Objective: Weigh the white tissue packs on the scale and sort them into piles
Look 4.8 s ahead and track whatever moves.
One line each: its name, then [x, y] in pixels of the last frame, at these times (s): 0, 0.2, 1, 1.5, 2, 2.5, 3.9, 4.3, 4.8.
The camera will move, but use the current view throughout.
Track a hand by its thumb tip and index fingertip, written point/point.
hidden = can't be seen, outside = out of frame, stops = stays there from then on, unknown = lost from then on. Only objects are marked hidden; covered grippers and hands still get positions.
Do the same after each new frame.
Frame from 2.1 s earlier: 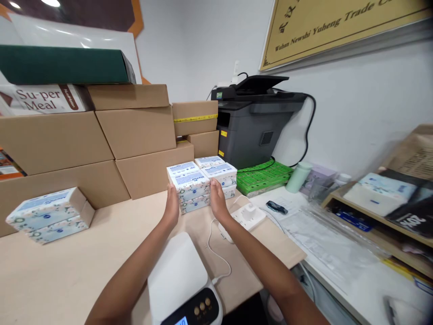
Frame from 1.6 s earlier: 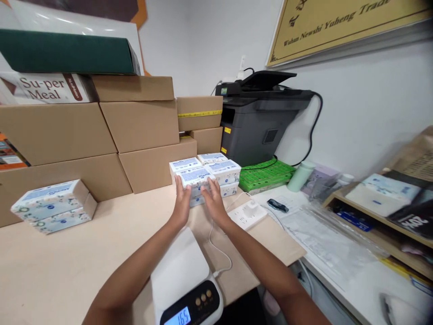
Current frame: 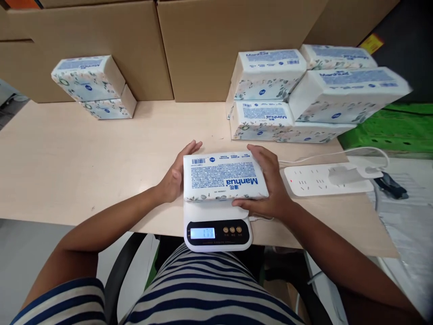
white Manhua tissue pack: [224, 178] [221, 178] [221, 178] [221, 178] [221, 178] [221, 178] [93, 141] [94, 132] [84, 116]
left hand: [174, 170]/[197, 142] [170, 165]/[198, 146] [167, 156]/[196, 148] [160, 148]/[188, 143] [161, 148]/[188, 143] [161, 150]/[187, 141] [73, 149]/[73, 145] [87, 155]/[61, 143] [85, 153]/[63, 138]
right hand: [227, 206]/[251, 148] [226, 207]/[246, 152] [258, 212]/[263, 145] [309, 180]/[293, 126] [301, 178]/[287, 126] [301, 179]/[288, 127] [105, 155]/[99, 136] [108, 140]/[103, 125] [143, 136]/[139, 110]

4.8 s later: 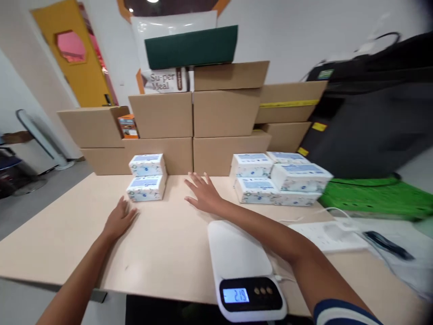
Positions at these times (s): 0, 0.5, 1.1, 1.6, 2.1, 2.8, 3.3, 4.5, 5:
white Manhua tissue pack: [256, 190] [256, 190] [256, 190] [255, 181] [254, 184] [254, 185] [254, 185] [253, 186] [254, 209]
right hand: [186, 197]/[184, 180] [275, 187]/[283, 179] [271, 194]/[275, 185] [270, 195]/[272, 185] [269, 193]/[273, 184] [267, 193]/[274, 184] [268, 193]/[274, 183] [266, 192]/[270, 182] [277, 233]/[287, 206]

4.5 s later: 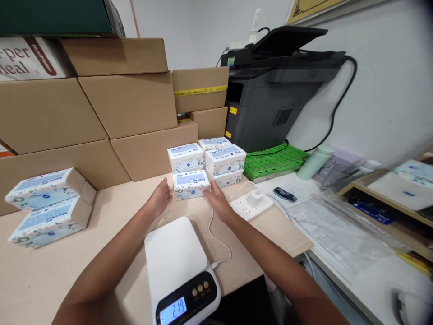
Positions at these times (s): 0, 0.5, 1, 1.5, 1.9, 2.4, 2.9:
white Manhua tissue pack: [191, 184] [171, 223] [180, 247] [180, 245] [181, 245] [181, 245] [173, 247]
left hand: [168, 178]/[173, 179] [123, 279]/[144, 223] [124, 284]/[150, 247] [131, 247]/[160, 228] [113, 245]/[141, 228] [56, 279]/[98, 242] unknown
right hand: [200, 189]/[204, 176] [199, 239]/[201, 209] [213, 248]/[189, 225] [207, 222]/[191, 210] [211, 220]/[194, 207] [214, 215]/[197, 203] [215, 253]/[205, 218]

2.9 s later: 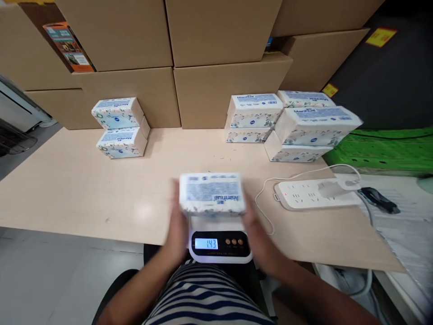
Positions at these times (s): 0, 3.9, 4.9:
white Manhua tissue pack: [212, 194] [101, 122] [101, 122]
white Manhua tissue pack: [254, 110] [239, 103] [242, 104]
right hand: [270, 217]/[265, 180] [252, 95]/[258, 93] [278, 96]/[268, 97]

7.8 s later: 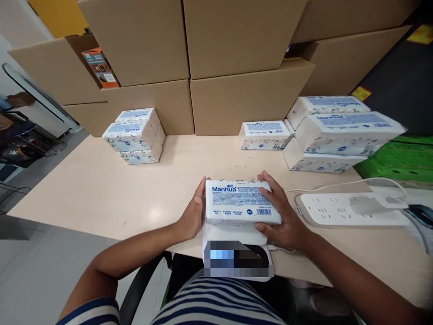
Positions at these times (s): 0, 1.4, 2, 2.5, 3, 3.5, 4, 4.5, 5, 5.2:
white Manhua tissue pack: [242, 201] [245, 199] [245, 199] [245, 199] [245, 199] [248, 193] [239, 196] [139, 184] [131, 176] [124, 178]
left hand: [199, 195]/[210, 176] [188, 175]/[198, 160] [175, 165]/[191, 165] [182, 164]/[203, 167] [187, 168]/[214, 170] [190, 165]/[219, 167] [186, 182]/[203, 165] [95, 194]/[112, 179] [105, 221]/[109, 212] [101, 223]/[106, 213]
right hand: [253, 223]/[261, 191] [279, 241]/[301, 180] [321, 201]/[293, 165] [294, 179]/[260, 173] [298, 181]/[250, 177] [297, 179]/[257, 171] [307, 201]/[304, 170] [150, 200]/[145, 170] [140, 185]/[130, 176] [133, 187]/[121, 176]

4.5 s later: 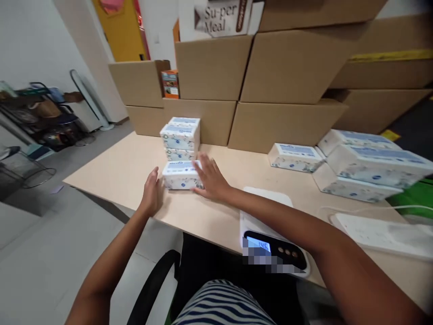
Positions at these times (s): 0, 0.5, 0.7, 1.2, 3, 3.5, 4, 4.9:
white Manhua tissue pack: [183, 175] [171, 169] [165, 169] [172, 160] stops
white Manhua tissue pack: [295, 157] [295, 157] [295, 157] [295, 157] [281, 151] [304, 136] [293, 206] [293, 206]
left hand: [153, 173]/[159, 167] [145, 202]/[146, 197] [142, 203]/[144, 196] unknown
right hand: [190, 191]/[190, 164] [179, 178]/[170, 169] [173, 178]/[164, 167] [225, 149]/[226, 131] [295, 144]/[294, 142] [371, 143]/[316, 136] [381, 227]/[350, 193] [345, 208]/[318, 184]

